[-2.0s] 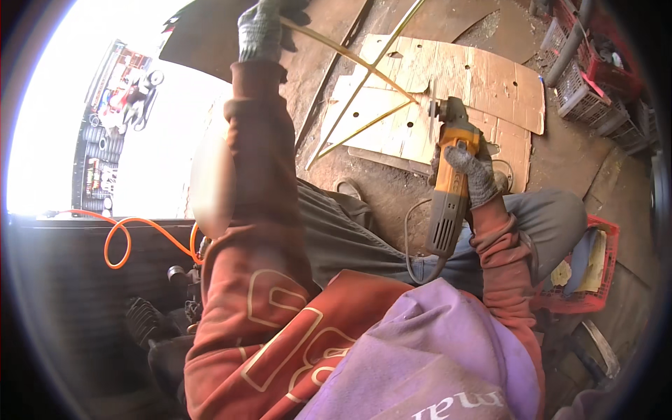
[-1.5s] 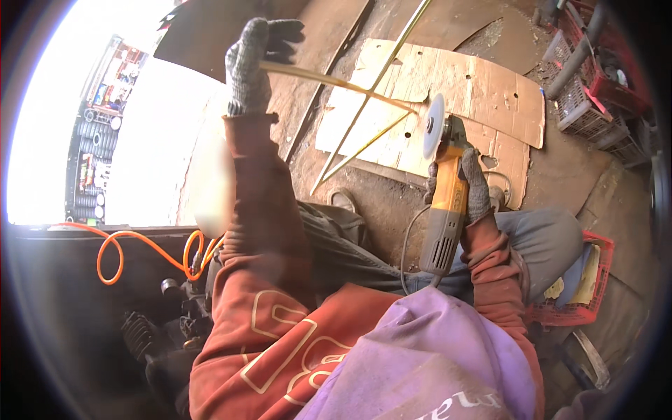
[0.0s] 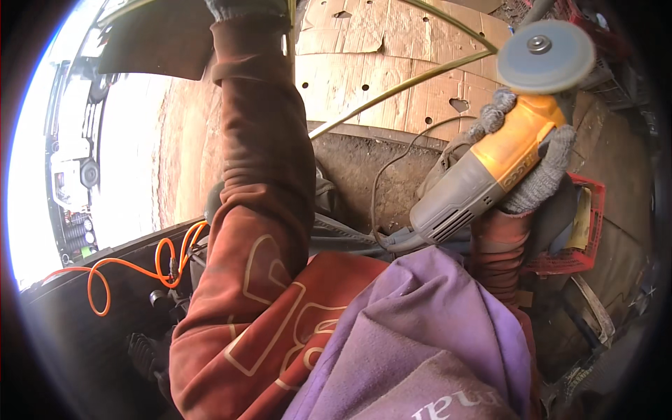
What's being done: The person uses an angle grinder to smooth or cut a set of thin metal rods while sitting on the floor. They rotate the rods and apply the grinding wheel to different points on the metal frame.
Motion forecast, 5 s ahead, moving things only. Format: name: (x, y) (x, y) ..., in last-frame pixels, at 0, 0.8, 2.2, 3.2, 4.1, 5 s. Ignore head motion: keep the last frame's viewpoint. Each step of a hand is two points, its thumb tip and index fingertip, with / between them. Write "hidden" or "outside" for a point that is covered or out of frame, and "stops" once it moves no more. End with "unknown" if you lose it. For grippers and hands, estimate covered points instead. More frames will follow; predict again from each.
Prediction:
yellow and grey angle grinder: (508, 149) (492, 148) (391, 170) (275, 177) (269, 188) (269, 188)
brass-colored metal rod frame: (404, 63) (321, 44) (262, 43) (289, 70) (297, 79) (286, 80)
left hand: outside outside outside (151, 76)/(159, 71) (151, 99)/(162, 99) (104, 101)/(121, 86)
right hand: (573, 136)/(519, 84) (561, 124)/(508, 80) (396, 145)/(400, 86) (256, 137)/(275, 114) (243, 154)/(264, 118) (249, 151)/(265, 123)

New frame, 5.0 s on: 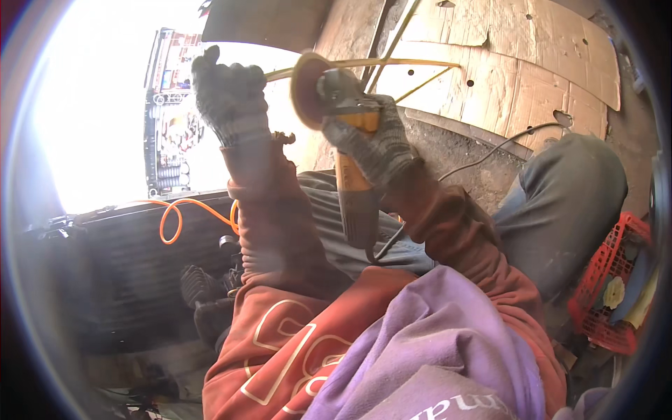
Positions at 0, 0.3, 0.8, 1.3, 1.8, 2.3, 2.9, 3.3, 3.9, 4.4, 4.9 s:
yellow and grey angle grinder: (353, 163) (370, 152) (364, 156) (353, 162) (366, 155) (386, 144) (368, 157) (372, 155) (352, 165) (347, 167) (360, 158)
brass-colored metal rod frame: (383, 62) (394, 60) (389, 62) (387, 61) (385, 61) (388, 41) (392, 56) (395, 59) (389, 64) stops
left hand: (201, 64)/(217, 53) (214, 46)/(229, 33) (215, 55)/(224, 51) (220, 52)/(233, 44) (217, 40)/(238, 29) (198, 15)/(213, 9) (213, 33)/(223, 32) (214, 42)/(224, 41) (213, 59)/(221, 50) (211, 62)/(217, 57) (215, 54)/(220, 46)
right hand: (337, 124)/(359, 100) (359, 106)/(377, 90) (346, 119)/(368, 98) (337, 126)/(358, 102) (346, 108)/(371, 87) (375, 106)/(397, 91) (354, 117)/(378, 96) (362, 115)/(381, 101) (336, 134)/(354, 110) (331, 133)/(352, 111) (347, 122)/(360, 105)

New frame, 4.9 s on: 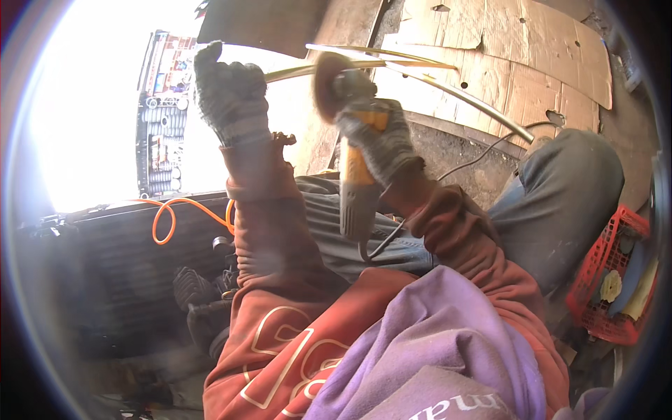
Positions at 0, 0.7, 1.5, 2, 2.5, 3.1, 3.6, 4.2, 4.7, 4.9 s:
yellow and grey angle grinder: (355, 157) (359, 149) (374, 145) (373, 149) (359, 150) (332, 166) (353, 156) (376, 148) (363, 153) (354, 160)
left hand: (211, 53)/(216, 45) (198, 21)/(228, 14) (217, 49)/(226, 51) (209, 37)/(225, 32) (207, 52)/(218, 52) (213, 44)/(224, 36) (214, 45)/(228, 41) (215, 63)/(229, 57) (219, 72)/(230, 70) (210, 79)/(220, 74)
right hand: (342, 121)/(354, 105) (354, 108)/(361, 100) (368, 103)/(381, 99) (364, 109)/(380, 102) (355, 105)/(370, 98) (316, 136)/(346, 110) (342, 116)/(363, 96) (368, 105)/(384, 98) (348, 117)/(364, 101) (337, 126)/(357, 109)

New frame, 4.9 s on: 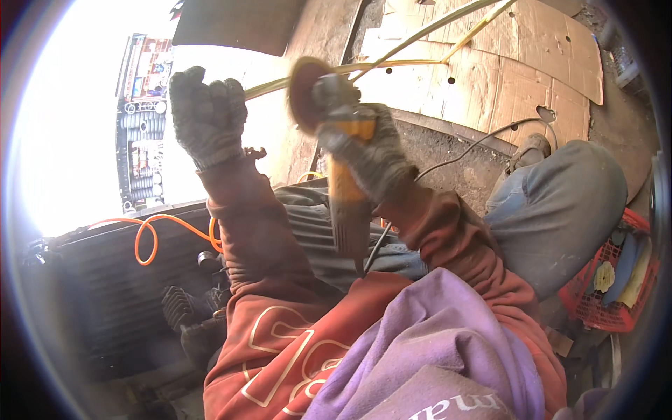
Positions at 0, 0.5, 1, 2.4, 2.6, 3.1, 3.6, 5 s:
yellow and grey angle grinder: (344, 168) (353, 161) (362, 156) (349, 165) (345, 168) (341, 167) (352, 167) (356, 157)
left hand: (183, 85)/(194, 79) (184, 90)/(197, 78) (187, 85)/(196, 71) (187, 84)/(204, 71) (178, 84)/(201, 69) (168, 63)/(197, 42) (186, 71)/(203, 63) (180, 68)/(200, 54)
right hand: (325, 132)/(346, 111) (341, 122)/(357, 108) (352, 114)/(367, 105) (337, 126)/(353, 105) (329, 135)/(348, 114) (330, 124)/(351, 104) (342, 123)/(360, 110) (357, 116)/(363, 111)

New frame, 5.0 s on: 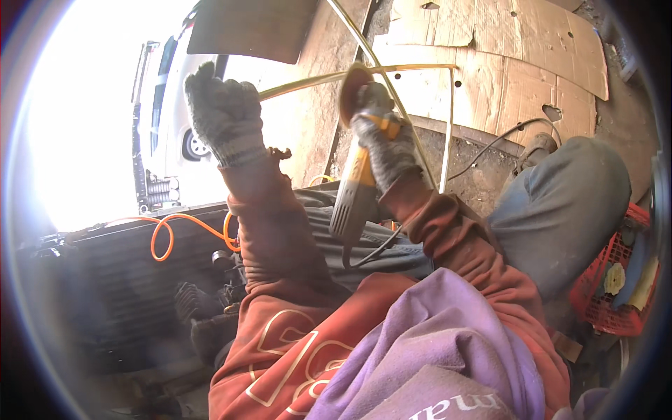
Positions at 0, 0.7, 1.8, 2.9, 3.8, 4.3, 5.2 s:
yellow and grey angle grinder: (359, 161) (333, 169) (374, 143) (429, 135) (379, 144) (362, 151) (377, 148)
brass-colored metal rod frame: (380, 69) (382, 61) (375, 16) hidden (373, 54) (371, 60) (377, 58)
left hand: (192, 80)/(209, 67) (191, 51)/(213, 36) outside unknown
right hand: (358, 121)/(365, 116) (313, 142)/(342, 111) (368, 103)/(387, 94) (408, 65)/(430, 42) (361, 110)/(383, 90) (340, 128)/(363, 96) (356, 114)/(378, 93)

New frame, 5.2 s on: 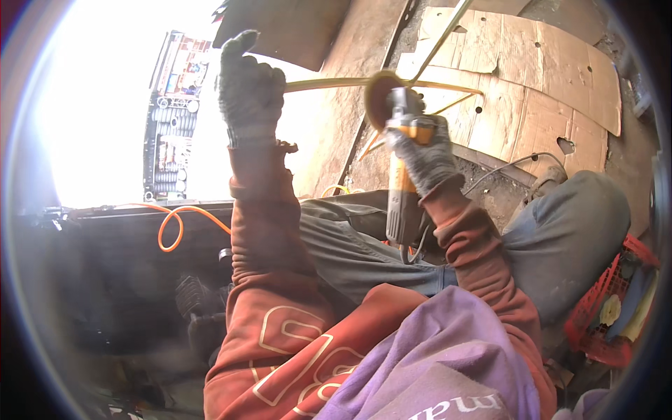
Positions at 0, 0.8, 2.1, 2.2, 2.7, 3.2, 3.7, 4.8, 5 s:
yellow and grey angle grinder: (401, 168) (405, 169) (390, 177) (397, 175) (408, 169) (405, 171) (403, 172) (383, 179) (401, 176)
brass-colored metal rod frame: (412, 83) (407, 88) (412, 86) (413, 85) (422, 85) (424, 87) (416, 90) (426, 87) (427, 89)
left hand: (237, 52)/(256, 36) (228, 64)/(245, 53) (242, 57)/(275, 49) (242, 54)/(275, 48) (236, 50)/(254, 45) (246, 56)/(265, 56) (246, 69)/(258, 67) (239, 49)/(265, 43) (268, 53)/(282, 49)
right hand: (385, 133)/(407, 116) (392, 134)/(409, 121) (371, 146)/(392, 121) (383, 140)/(404, 122) (398, 133)/(420, 118) (397, 134)/(415, 122) (390, 134)/(409, 118) (368, 150)/(395, 124) (389, 136)/(412, 119)

